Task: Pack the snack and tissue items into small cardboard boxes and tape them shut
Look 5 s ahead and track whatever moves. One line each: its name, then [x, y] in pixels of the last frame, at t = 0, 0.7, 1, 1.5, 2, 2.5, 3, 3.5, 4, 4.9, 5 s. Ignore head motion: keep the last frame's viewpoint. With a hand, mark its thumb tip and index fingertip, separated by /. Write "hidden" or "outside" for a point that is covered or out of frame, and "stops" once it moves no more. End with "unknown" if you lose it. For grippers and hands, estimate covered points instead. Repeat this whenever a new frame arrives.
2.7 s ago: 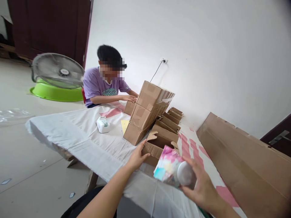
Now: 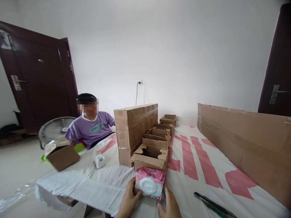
small cardboard box with notched flaps: [150, 160] [152, 157] [151, 155] [151, 155] [151, 155] [151, 155] [151, 155] [151, 155] [151, 155] [154, 146] [154, 145]
pink pack of wet wipes: [150, 182] [151, 177] [151, 174] [151, 174] [151, 174] [151, 174] [151, 174] [151, 174] [151, 175] [154, 161] [154, 160]
left hand: [139, 190]/[138, 178] [151, 190]/[149, 174] [150, 185]/[149, 171] [149, 185]/[148, 171] [149, 185]/[148, 172] [149, 185]/[148, 172] [148, 185]/[148, 173] [148, 185]/[148, 173] [148, 185]/[148, 171] [154, 168]/[152, 157] [154, 167]/[152, 156]
right hand: [162, 206]/[162, 184] [162, 205]/[160, 198] [162, 208]/[159, 205] [162, 210]/[158, 207] [161, 211]/[158, 207] stops

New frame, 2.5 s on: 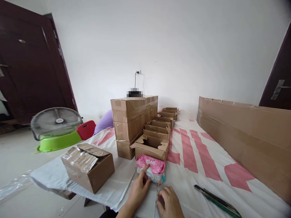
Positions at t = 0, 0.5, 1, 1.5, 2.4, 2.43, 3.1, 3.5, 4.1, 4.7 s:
small cardboard box with notched flaps: [151, 148] [151, 148] [151, 148] [151, 148] [154, 139] stops
pink pack of wet wipes: [151, 168] [151, 168] [151, 168] [151, 168] [154, 154] [154, 154] [154, 149] [150, 149] stops
left hand: [149, 178]/[148, 165] [148, 178]/[148, 166] [148, 179]/[148, 166] [148, 178]/[148, 165] [154, 161]/[151, 150] [154, 160]/[152, 150] [159, 163]/[162, 156] [156, 162]/[157, 154] [155, 196]/[156, 180] [75, 151]/[76, 147]

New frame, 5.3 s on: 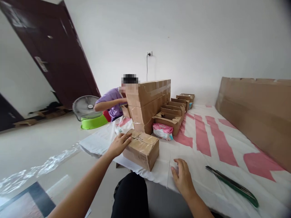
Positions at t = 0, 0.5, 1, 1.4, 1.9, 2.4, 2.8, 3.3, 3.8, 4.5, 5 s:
small taped cardboard box: [141, 149] [176, 163] [172, 162] [179, 162] [184, 163] stops
green and black utility knife: [233, 185] [233, 185] [233, 185] [225, 179] [201, 144] [182, 145] [195, 151] [216, 156] [204, 155] [207, 156] [235, 159]
left hand: [130, 137]/[131, 134] [156, 149]/[161, 146] [154, 149]/[159, 146] [159, 150]/[163, 147] [163, 152]/[166, 144] [163, 151]/[165, 141] [163, 151]/[165, 142] [163, 151]/[165, 141] stops

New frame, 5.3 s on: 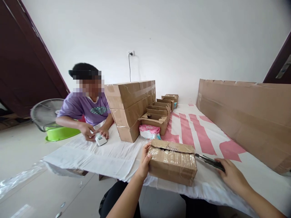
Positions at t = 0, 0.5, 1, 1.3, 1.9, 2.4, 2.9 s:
green and black utility knife: [211, 162] [220, 172] [220, 172] [220, 172] [220, 172] hidden hidden
left hand: [149, 153]/[151, 144] [149, 153]/[153, 144] [148, 153]/[152, 144] [150, 153]/[153, 144] [150, 154]/[154, 145] [152, 152]/[154, 145] [160, 148]/[156, 150]
right hand: [218, 166]/[214, 160] [200, 151]/[197, 147] [172, 150]/[175, 152] [174, 149]/[173, 151] [176, 150]/[174, 155] [176, 150]/[173, 154] [180, 151]/[177, 153]

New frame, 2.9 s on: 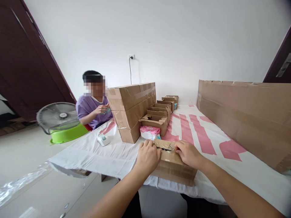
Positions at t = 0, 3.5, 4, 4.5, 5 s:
left hand: [160, 148]/[156, 150] [154, 162]/[157, 155] stops
right hand: [179, 151]/[176, 152] [225, 178]/[225, 174] [176, 161]/[176, 158] [193, 155]/[192, 152] [185, 154]/[185, 142]

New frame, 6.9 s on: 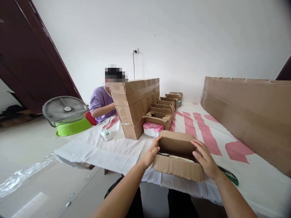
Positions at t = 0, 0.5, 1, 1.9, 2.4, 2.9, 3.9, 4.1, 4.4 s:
small taped cardboard box: [177, 157] [177, 157] [177, 158] [178, 158] [186, 161] [186, 161] [186, 161] [186, 161] [169, 149]
white and yellow soft packet: [175, 157] [175, 157] [175, 157] [177, 154] [188, 145] [189, 116] [206, 201] [198, 191] [180, 180]
right hand: [194, 151]/[190, 142] [195, 152]/[191, 147] [190, 160]/[190, 160] [193, 153]/[193, 156] [204, 131]/[202, 135] [211, 103]/[207, 107] unknown

